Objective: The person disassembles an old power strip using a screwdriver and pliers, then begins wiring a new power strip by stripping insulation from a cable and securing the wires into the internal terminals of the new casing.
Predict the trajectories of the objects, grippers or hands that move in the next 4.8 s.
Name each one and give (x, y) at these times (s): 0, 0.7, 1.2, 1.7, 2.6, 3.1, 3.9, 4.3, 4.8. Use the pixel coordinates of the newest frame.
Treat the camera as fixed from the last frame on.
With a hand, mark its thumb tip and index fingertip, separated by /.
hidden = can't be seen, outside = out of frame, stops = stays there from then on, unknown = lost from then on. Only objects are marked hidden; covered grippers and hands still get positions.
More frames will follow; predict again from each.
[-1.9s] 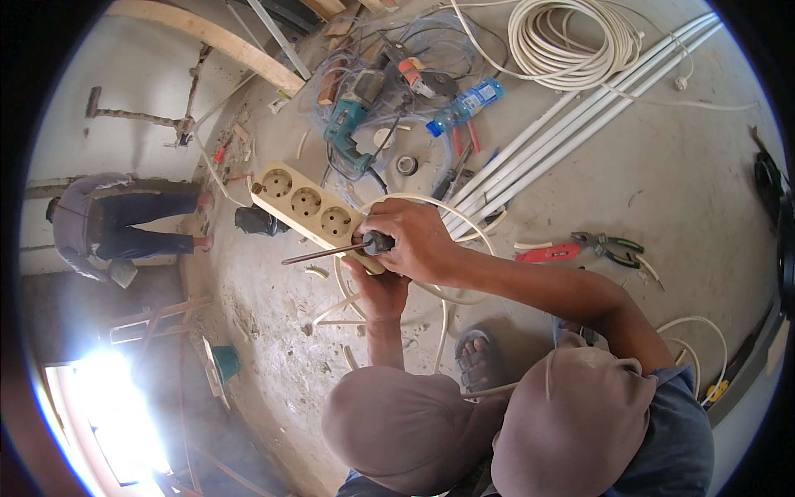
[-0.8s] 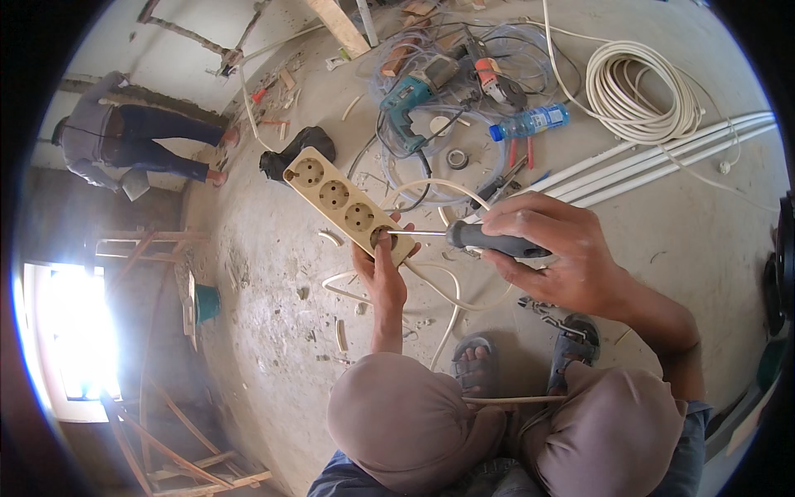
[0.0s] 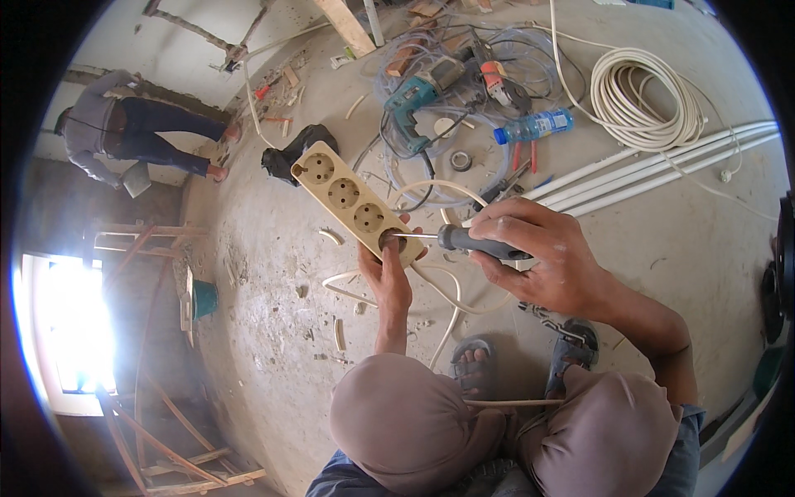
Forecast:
cream four-socket power strip: (356, 205) (367, 200) (369, 199) (379, 197) (387, 188) (394, 186) (394, 183) (418, 166) (396, 188)
black-handled screwdriver: (462, 239) (446, 222) (441, 221) (442, 214) (447, 219) (456, 217) (466, 211) (531, 217) (537, 220)
left hand: (389, 233)/(383, 216) (397, 229)/(387, 213) (401, 230)/(393, 216) (405, 228)/(396, 215) (399, 227)/(387, 212) (403, 223)/(393, 209) (414, 219)/(401, 203) (450, 208)/(458, 194) (442, 210)/(458, 196)
right hand: (486, 259)/(482, 236) (465, 254)/(454, 235) (457, 246)/(438, 209) (473, 235)/(448, 211) (462, 256)/(426, 224) (470, 250)/(440, 212) (493, 243)/(457, 217) (588, 235)/(536, 227) (580, 254)/(535, 233)

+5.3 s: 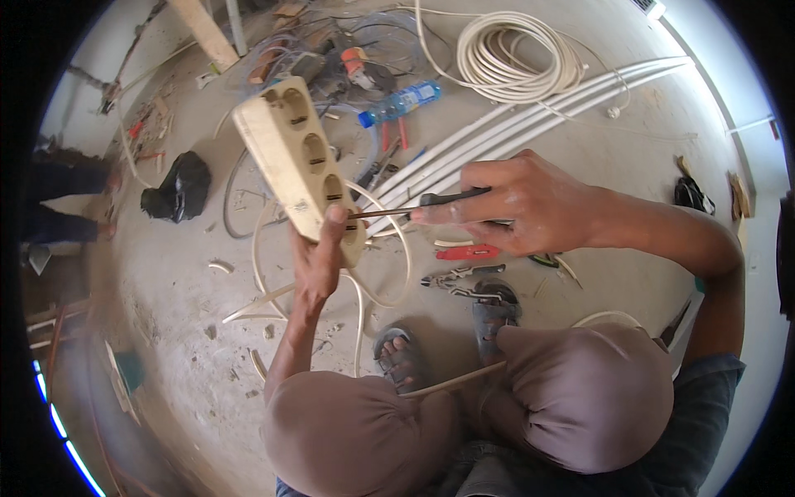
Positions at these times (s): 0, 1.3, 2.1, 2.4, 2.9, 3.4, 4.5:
cream four-socket power strip: (301, 168) hidden hidden (193, 395) stops
black-handled screwdriver: (429, 205) (536, 170) stops
long white cable: (453, 380) (598, 315) (613, 260) (516, 221) (346, 102) (355, 98) (355, 98)
short white cable piece: hidden (592, 320) (592, 320) (592, 320) (592, 320) (563, 386) (614, 157)
left hand: (336, 208)/(330, 191) (247, 296)/(229, 303) (190, 365)/(181, 365) (287, 263)/(271, 229) (191, 154)/(216, 132) (133, 233)/(143, 219) (138, 256)/(153, 249)
right hand: (478, 225)/(421, 220) (693, 214)/(676, 205) (689, 11)/(655, 9) outside (576, 295)/(561, 244) (571, 403)/(573, 394) (607, 164)/(610, 158)

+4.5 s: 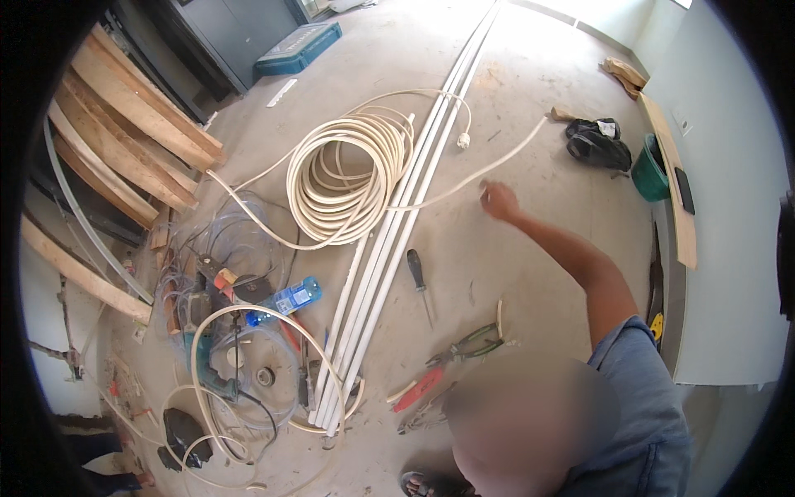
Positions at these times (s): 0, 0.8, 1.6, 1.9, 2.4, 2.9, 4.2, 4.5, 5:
long white cable: (255, 308) (255, 308) (255, 308) (255, 308) (255, 308) (255, 308) (238, 372) (252, 369) (263, 382)
short white cable piece: (484, 185) (491, 165) (511, 248) (513, 227) (576, 259) (406, 422) (395, 374) stops
red utility knife: (419, 389) (419, 389) (419, 389) (419, 389) (419, 389) (419, 389) (419, 389) (404, 395) (365, 461)
left hand: outside (334, 408)/(353, 413) (553, 275)/(564, 290) (504, 395)/(500, 394) outside outside (312, 495)/(321, 484) (311, 492)/(323, 482) (309, 488)/(321, 480)
right hand: (484, 196)/(483, 187) (483, 173)/(483, 170) (549, 293)/(537, 295) (514, 221)/(499, 231) (661, 152)/(629, 136) (401, 440)/(403, 427) (423, 395)/(407, 390) (417, 390)/(403, 386) (374, 464)/(366, 455)

